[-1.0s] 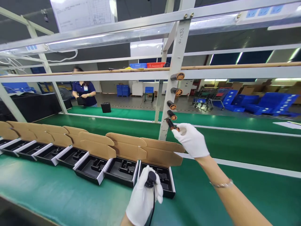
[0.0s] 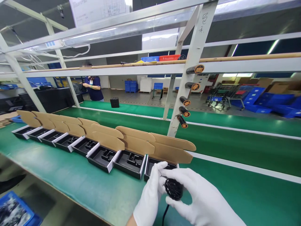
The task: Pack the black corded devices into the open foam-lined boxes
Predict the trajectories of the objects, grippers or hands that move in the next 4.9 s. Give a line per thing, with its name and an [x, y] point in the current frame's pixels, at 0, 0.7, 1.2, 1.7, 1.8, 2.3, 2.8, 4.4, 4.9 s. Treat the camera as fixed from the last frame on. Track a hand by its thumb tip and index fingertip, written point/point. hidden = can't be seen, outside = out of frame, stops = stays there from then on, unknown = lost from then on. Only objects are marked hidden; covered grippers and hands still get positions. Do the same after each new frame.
black corded device: [173, 188] [175, 191] [172, 168] [170, 170] [170, 170] [163, 173] [168, 174] [224, 196] [224, 196]
open cardboard box with black insert: [165, 160] [165, 160] [165, 160] [165, 160] [165, 160] [165, 160] [165, 160] [208, 182] [226, 189]
open cardboard box with black insert: [132, 157] [132, 157] [132, 157] [132, 157] [132, 157] [132, 157] [132, 157] [164, 168] [175, 171]
open cardboard box with black insert: [104, 153] [104, 153] [104, 153] [104, 153] [104, 153] [104, 153] [104, 153] [135, 158] [138, 159]
left hand: [157, 169]/[166, 164] [147, 162]/[168, 180] unknown
right hand: [170, 190]/[163, 179] [181, 193]/[173, 179] [177, 169]/[173, 164] [177, 171]/[175, 171] [174, 169]/[174, 173] [170, 171]/[168, 169] [173, 176]/[172, 177] [211, 203]/[204, 194] unknown

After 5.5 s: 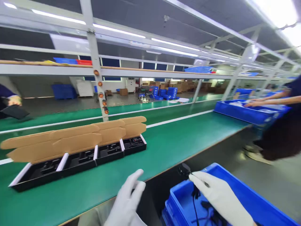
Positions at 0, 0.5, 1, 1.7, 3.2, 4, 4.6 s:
black corded device: [185, 171] [103, 173] [93, 155] [105, 154] [118, 141] [107, 143] [118, 146]
left hand: [142, 182]/[141, 172] [95, 161]/[105, 165] [90, 144]/[96, 153] [96, 151]/[102, 149] [102, 168]/[115, 175] [98, 139]/[102, 140] [117, 145]/[117, 146]
right hand: [189, 175]/[188, 181] [117, 117]/[119, 120] [107, 114]/[110, 113] [106, 158]/[96, 154] [121, 140]/[120, 137] [103, 145]/[104, 144] [120, 146]/[121, 149]

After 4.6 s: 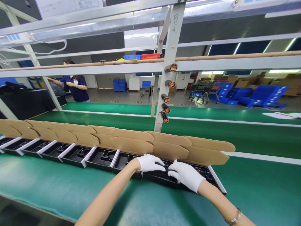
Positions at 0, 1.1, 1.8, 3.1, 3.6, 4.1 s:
black corded device: [166, 168] [163, 168] [202, 177] stops
open cardboard box with black insert: [165, 159] [165, 159] [174, 167] [201, 170] stops
open cardboard box with black insert: [130, 154] [130, 154] [138, 161] [162, 165] stops
open cardboard box with black insert: [103, 153] [103, 153] [111, 155] [130, 160] stops
open cardboard box with black insert: [79, 150] [79, 150] [85, 152] hidden [102, 157] [102, 157]
left hand: [167, 170]/[166, 168] [162, 180]/[158, 174] [101, 153]/[98, 151] unknown
right hand: [170, 170]/[169, 174] [162, 179]/[162, 178] [184, 182]/[179, 175] outside unknown

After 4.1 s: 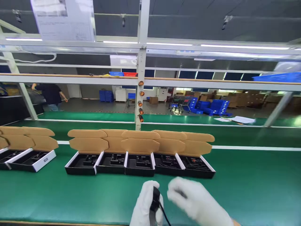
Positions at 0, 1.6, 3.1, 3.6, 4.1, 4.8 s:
black corded device: [155, 198] [142, 186] [146, 153] [133, 164] [140, 155] [141, 160]
left hand: [153, 184]/[163, 185] [136, 175]/[142, 172] unknown
right hand: [165, 185]/[172, 194] [143, 193]/[135, 181] [148, 154]/[146, 150] [132, 169]/[130, 158] [138, 155]/[139, 159] [144, 165]/[146, 164]

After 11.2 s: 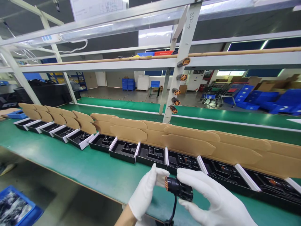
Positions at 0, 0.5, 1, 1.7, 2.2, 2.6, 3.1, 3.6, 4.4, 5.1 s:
black corded device: [180, 189] [160, 152] [143, 168] [153, 148] [162, 151] [156, 153] [154, 155] stops
right hand: [184, 191]/[175, 173] [165, 151]/[162, 146] [149, 162]/[148, 157] [152, 150]/[152, 154] [163, 150]/[161, 150] [160, 157]/[161, 158] [160, 161]/[160, 160] [158, 160]/[158, 161] [160, 160]/[159, 159] [157, 158]/[157, 157]

